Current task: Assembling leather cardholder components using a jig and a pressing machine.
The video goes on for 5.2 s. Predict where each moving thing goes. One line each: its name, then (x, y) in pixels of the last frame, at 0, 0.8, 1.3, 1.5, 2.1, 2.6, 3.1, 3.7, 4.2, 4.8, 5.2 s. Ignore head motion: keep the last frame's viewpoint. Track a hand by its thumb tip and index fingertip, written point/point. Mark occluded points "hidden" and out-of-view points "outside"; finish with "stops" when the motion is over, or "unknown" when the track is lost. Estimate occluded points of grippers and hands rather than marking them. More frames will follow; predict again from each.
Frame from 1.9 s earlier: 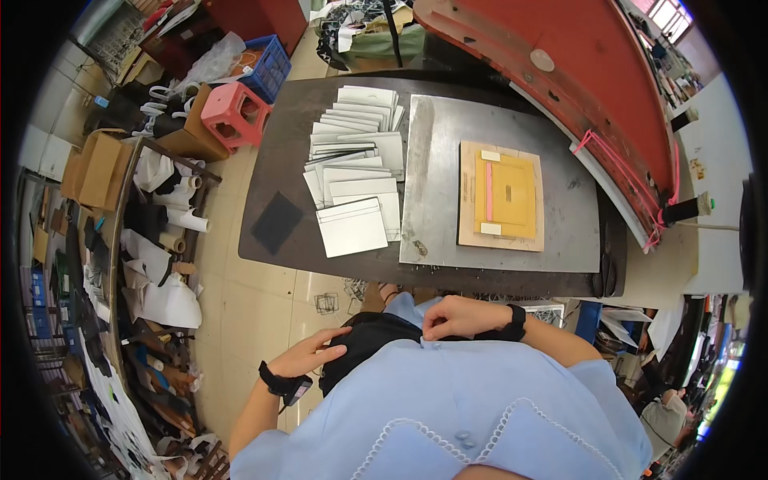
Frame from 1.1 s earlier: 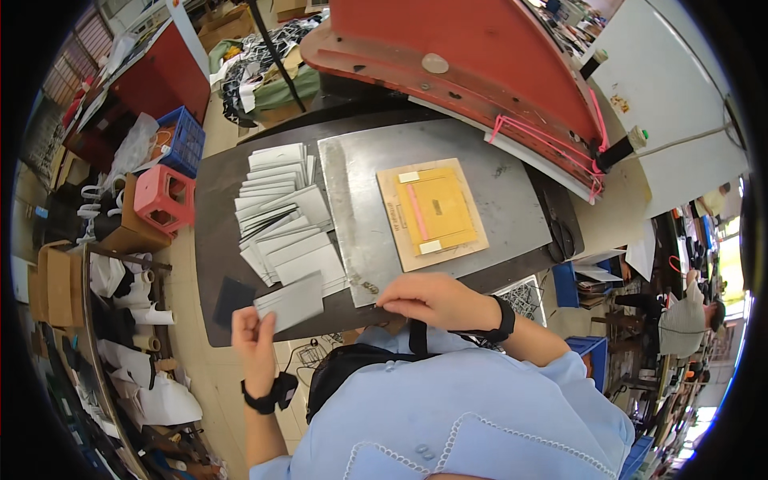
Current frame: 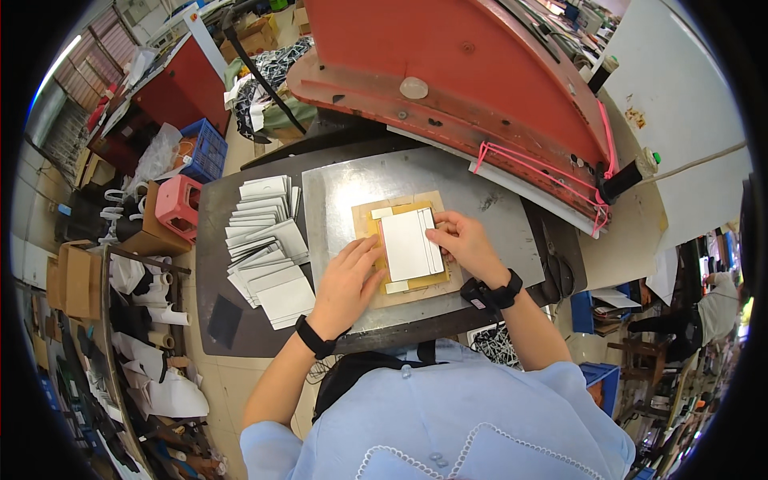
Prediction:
left hand: (383, 273)/(380, 250) (386, 269)/(385, 243) (390, 267)/(388, 233) (390, 267)/(388, 233) (397, 277)/(386, 235) (394, 277)/(388, 236) (388, 268)/(385, 235) (397, 271)/(398, 240) (405, 268)/(411, 239) stops
right hand: (429, 232)/(428, 224) (426, 234)/(428, 225) (426, 234)/(427, 225) (427, 233)/(427, 225) (429, 237)/(431, 219) (434, 251)/(435, 230) (434, 249)/(434, 226) (428, 254)/(424, 241) (428, 267)/(424, 245) (426, 287)/(423, 266) (529, 216)/(546, 187)

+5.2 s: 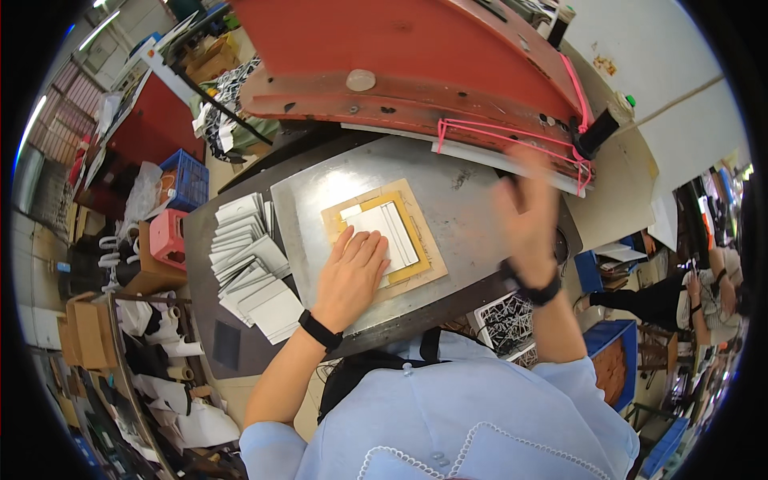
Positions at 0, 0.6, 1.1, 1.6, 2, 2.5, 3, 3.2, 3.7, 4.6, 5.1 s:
black leather cardholder with white backing: (384, 238) (369, 268) (369, 268) (369, 268) (369, 268) (369, 268) (369, 268) (369, 268) (385, 238) (389, 245) (393, 289)
red swing-arm press head: (420, 64) (427, 65) (436, 124) (398, 172) (392, 182) (393, 184) (412, 142) (429, 123) (428, 75) (424, 62) (424, 62)
left hand: (381, 264)/(386, 237) (354, 322)/(359, 302) (465, 378)/(472, 306) (255, 428)/(328, 355) (263, 398)/(289, 356) (242, 430)/(290, 354) (519, 386)/(481, 298) (450, 362)/(456, 315) (391, 270)/(383, 252) (326, 270)/(336, 257) (365, 272)/(380, 266)
right hand: (503, 187)/(516, 154) (592, 133)/(608, 113) (611, 232)/(625, 182) (655, 166)/(606, 129) (618, 185)/(590, 188) (628, 180)/(584, 162) (656, 145)/(650, 123) (637, 252)/(571, 207) (630, 141)/(607, 119) (430, 222)/(414, 214) (434, 283)/(420, 276)

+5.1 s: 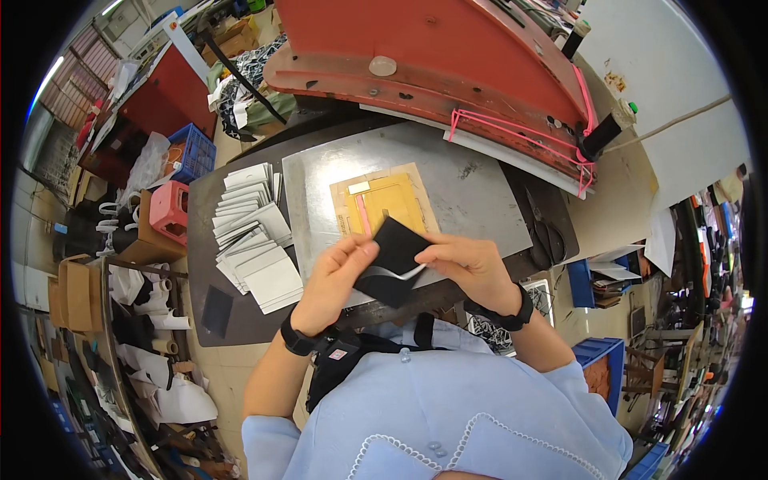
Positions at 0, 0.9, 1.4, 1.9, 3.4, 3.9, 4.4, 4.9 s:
black leather cardholder with white backing: (394, 259) (417, 283) (361, 274) (215, 317) stops
black leather cardholder with white backing: (275, 286) (275, 286) (275, 286) (275, 286) (387, 219) stops
left hand: (367, 244)/(382, 241) (413, 288)/(415, 254) (335, 279)/(333, 260) (206, 332)/(188, 328) (355, 251)/(350, 226) (369, 247)/(368, 219) (367, 242)/(365, 217) (373, 249)/(371, 217)
right hand: (433, 261)/(420, 253) (447, 267)/(435, 260) (394, 258)/(390, 251) (398, 262)/(391, 259) (408, 223)/(408, 202) (408, 222)/(410, 201) stops

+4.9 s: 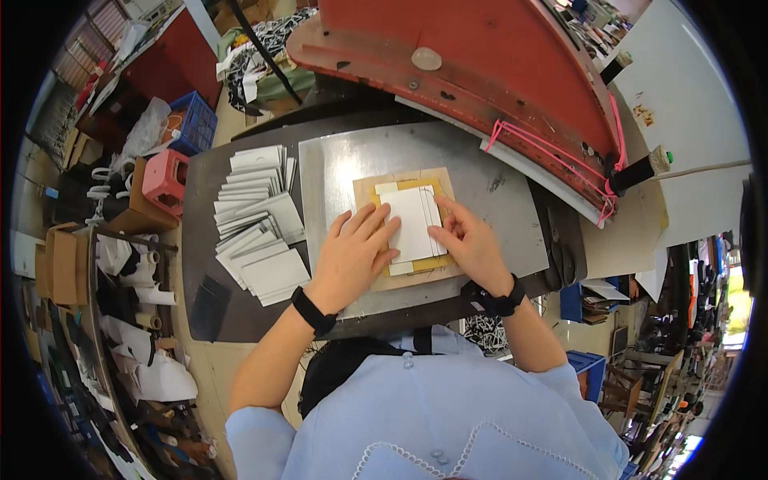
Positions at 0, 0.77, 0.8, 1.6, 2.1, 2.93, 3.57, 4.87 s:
black leather cardholder with white backing: (413, 223) (417, 220) (418, 221) (416, 219) (409, 238) stops
red swing-arm press head: (480, 62) (480, 62) (480, 62) (480, 62) (476, 62) (485, 103) (434, 142) (470, 132)
left hand: (392, 254)/(395, 220) (403, 248)/(408, 219) (403, 248)/(409, 219) (397, 252)/(409, 231) (364, 233)/(367, 207) (484, 363)/(508, 324) (327, 394)/(366, 337) (528, 379)/(547, 299)
right hand: (434, 232)/(438, 202) (427, 238)/(422, 219) (427, 239)/(422, 219) (435, 256)/(424, 233) (623, 178)/(653, 177) (608, 258)/(631, 223) (664, 205)/(642, 174) (677, 212)/(661, 178)

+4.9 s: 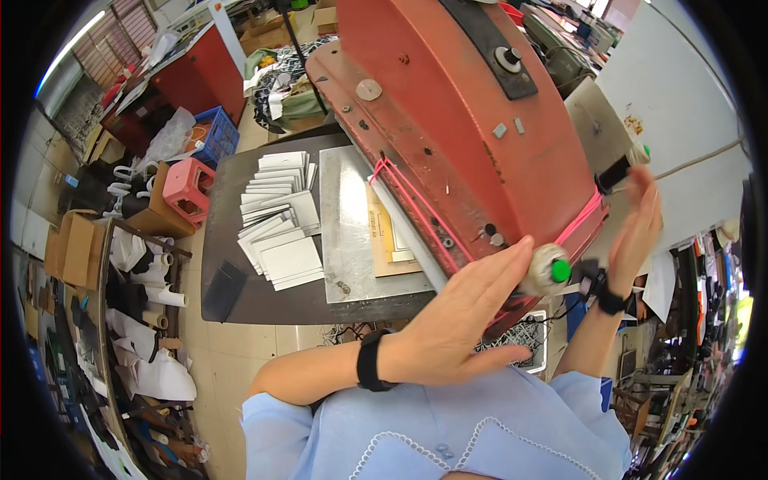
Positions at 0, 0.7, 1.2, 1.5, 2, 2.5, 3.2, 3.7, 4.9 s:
black leather cardholder with white backing: (401, 235) (418, 215) (436, 193) (427, 247) (427, 245) (428, 263) (398, 270) (285, 275) (226, 289)
black leather cardholder with white backing: (292, 263) (292, 263) (292, 263) (292, 263) (292, 263) (292, 263) (292, 263) (292, 263) (319, 258)
red swing-arm press head: (468, 144) (480, 84) stops
left hand: (516, 342)/(522, 253) (412, 248)/(415, 231) (364, 181)/(367, 168) (401, 230)/(416, 231) (396, 209)/(415, 206) (428, 261)/(430, 232) (369, 266)/(371, 256) (260, 285)/(252, 272) (292, 259)/(293, 243)
right hand: (654, 193)/(638, 168) (552, 207)/(565, 186) (453, 193)/(444, 183) (451, 235)/(439, 215) (463, 274)/(456, 264) (562, 311)/(564, 301) (433, 260)/(429, 255) (407, 263)/(398, 250) (433, 270)/(422, 264)

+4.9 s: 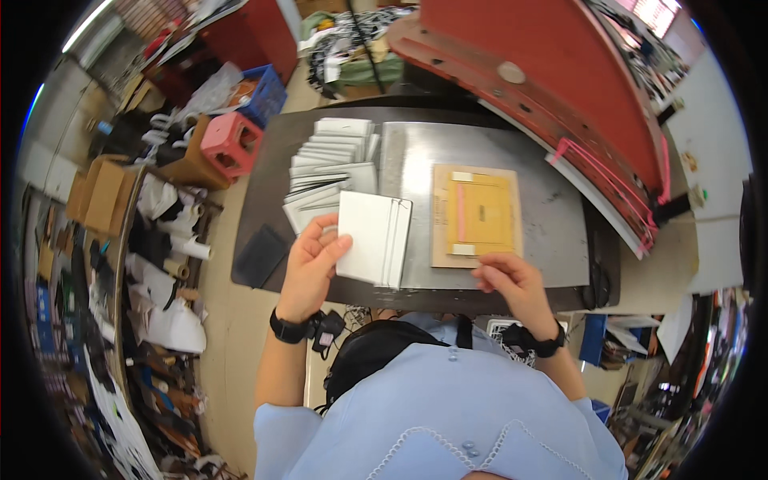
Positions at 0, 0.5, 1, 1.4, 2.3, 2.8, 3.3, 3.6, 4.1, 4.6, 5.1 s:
black leather cardholder with white backing: (373, 239) (493, 260) (484, 214) (480, 213) (479, 214) (480, 213) (479, 212) (480, 212) (482, 215) (517, 219) (517, 219)
red swing-arm press head: (546, 78) (546, 78) (546, 78) (546, 78) (546, 78) (546, 78) (546, 78) (546, 78) (546, 78) (546, 95) (550, 112)
left hand: (345, 237)/(347, 219) (455, 259)/(455, 244) (448, 230)/(452, 210) (451, 230)/(458, 207) (454, 232)/(459, 204) (461, 237)/(467, 208) (464, 237)/(475, 210) (462, 236)/(477, 206) (460, 233)/(478, 204) (536, 410)/(567, 402) (464, 464)/(491, 469)
right hand: (488, 270)/(478, 262) (511, 258)/(504, 256) (496, 211)/(498, 203) (493, 212)/(498, 200) (493, 211)/(500, 197) (492, 214)/(499, 200) (488, 223)/(489, 203) (493, 235)/(492, 211) (571, 237)/(581, 217) (665, 193)/(675, 190) (633, 250)/(658, 232)

